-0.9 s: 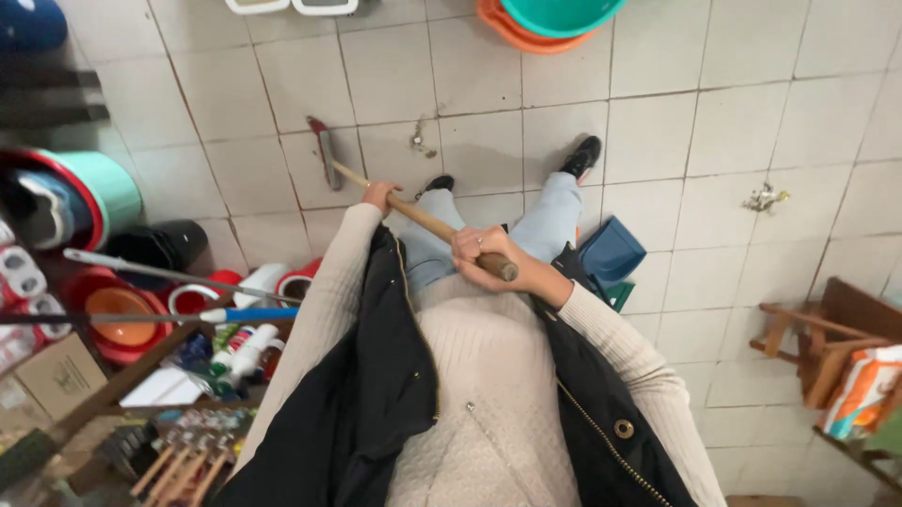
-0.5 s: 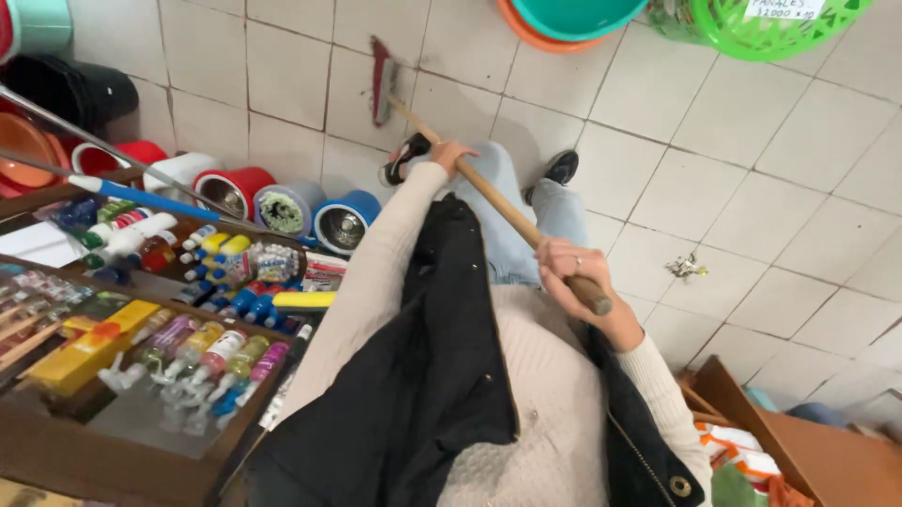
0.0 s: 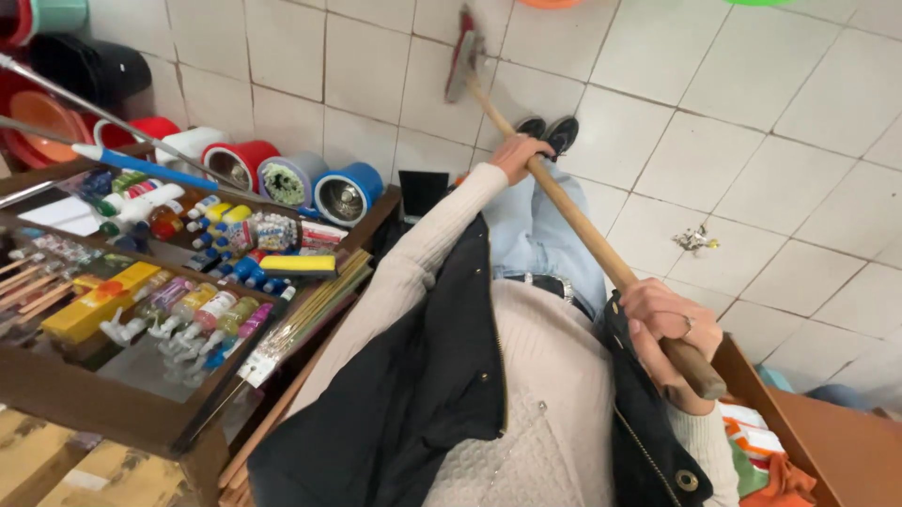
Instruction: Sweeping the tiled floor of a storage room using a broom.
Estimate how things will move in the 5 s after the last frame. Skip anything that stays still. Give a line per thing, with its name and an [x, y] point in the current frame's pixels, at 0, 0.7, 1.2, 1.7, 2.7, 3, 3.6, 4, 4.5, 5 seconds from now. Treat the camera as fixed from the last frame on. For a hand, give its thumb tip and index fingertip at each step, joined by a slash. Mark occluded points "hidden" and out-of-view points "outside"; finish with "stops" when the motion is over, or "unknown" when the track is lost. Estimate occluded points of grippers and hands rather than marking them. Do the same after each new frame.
wooden-handled broom with red bristles: [557, 194] [569, 188] [534, 162] [592, 203] [778, 342] [630, 244] [835, 377] [735, 308] [858, 410] [733, 257]
left hand: [535, 156]/[544, 152] [552, 165]/[568, 159] [512, 125]/[522, 115] [548, 163]/[562, 156] [708, 270]/[710, 266] [575, 195]/[583, 181] [779, 321]/[792, 323] [671, 242]/[684, 241] [789, 328]/[805, 332] [674, 186]/[686, 184]
right hand: [628, 314]/[647, 339] [636, 314]/[631, 328] [618, 283]/[632, 304] [685, 311]/[693, 332] outside [713, 350]/[724, 354] outside [881, 473]/[881, 482] outside [861, 372]/[857, 388]

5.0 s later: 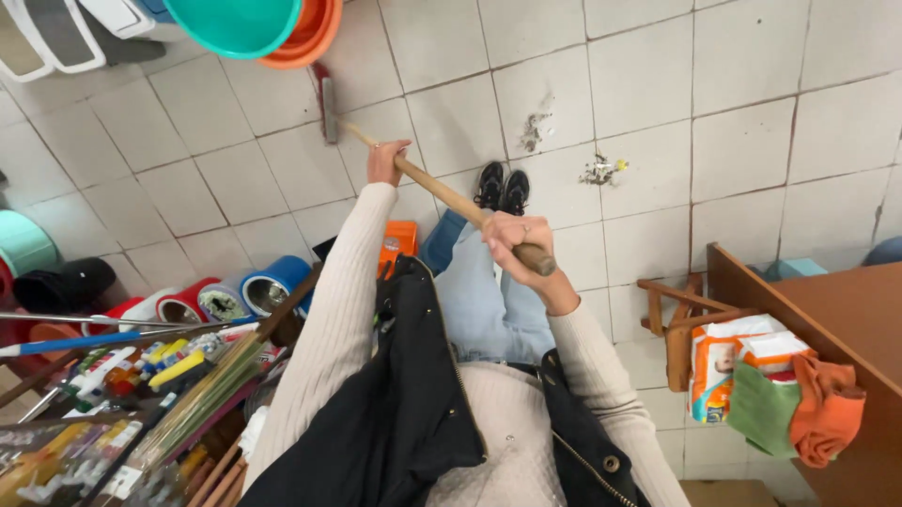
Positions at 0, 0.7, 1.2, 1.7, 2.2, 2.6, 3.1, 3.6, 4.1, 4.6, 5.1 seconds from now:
wooden-handled broom with red bristles: [426, 180] [633, 253] [561, 159] [653, 311] [584, 261] [724, 330] [771, 347] [812, 354] [765, 277] [801, 148] outside
left hand: [411, 142]/[417, 135] [594, 209]/[608, 215] [533, 130]/[559, 125] [612, 272]/[634, 282] [548, 227]/[560, 227] [652, 277]/[668, 281] [701, 295]/[712, 297] [729, 300]/[741, 300] [684, 239]/[706, 240] [711, 180]/[731, 179] outside
right hand: [497, 235]/[516, 253] [762, 430]/[748, 458] [635, 308]/[633, 332] [741, 505]/outside [685, 403]/[688, 418] [887, 490]/outside outside outside outside outside outside

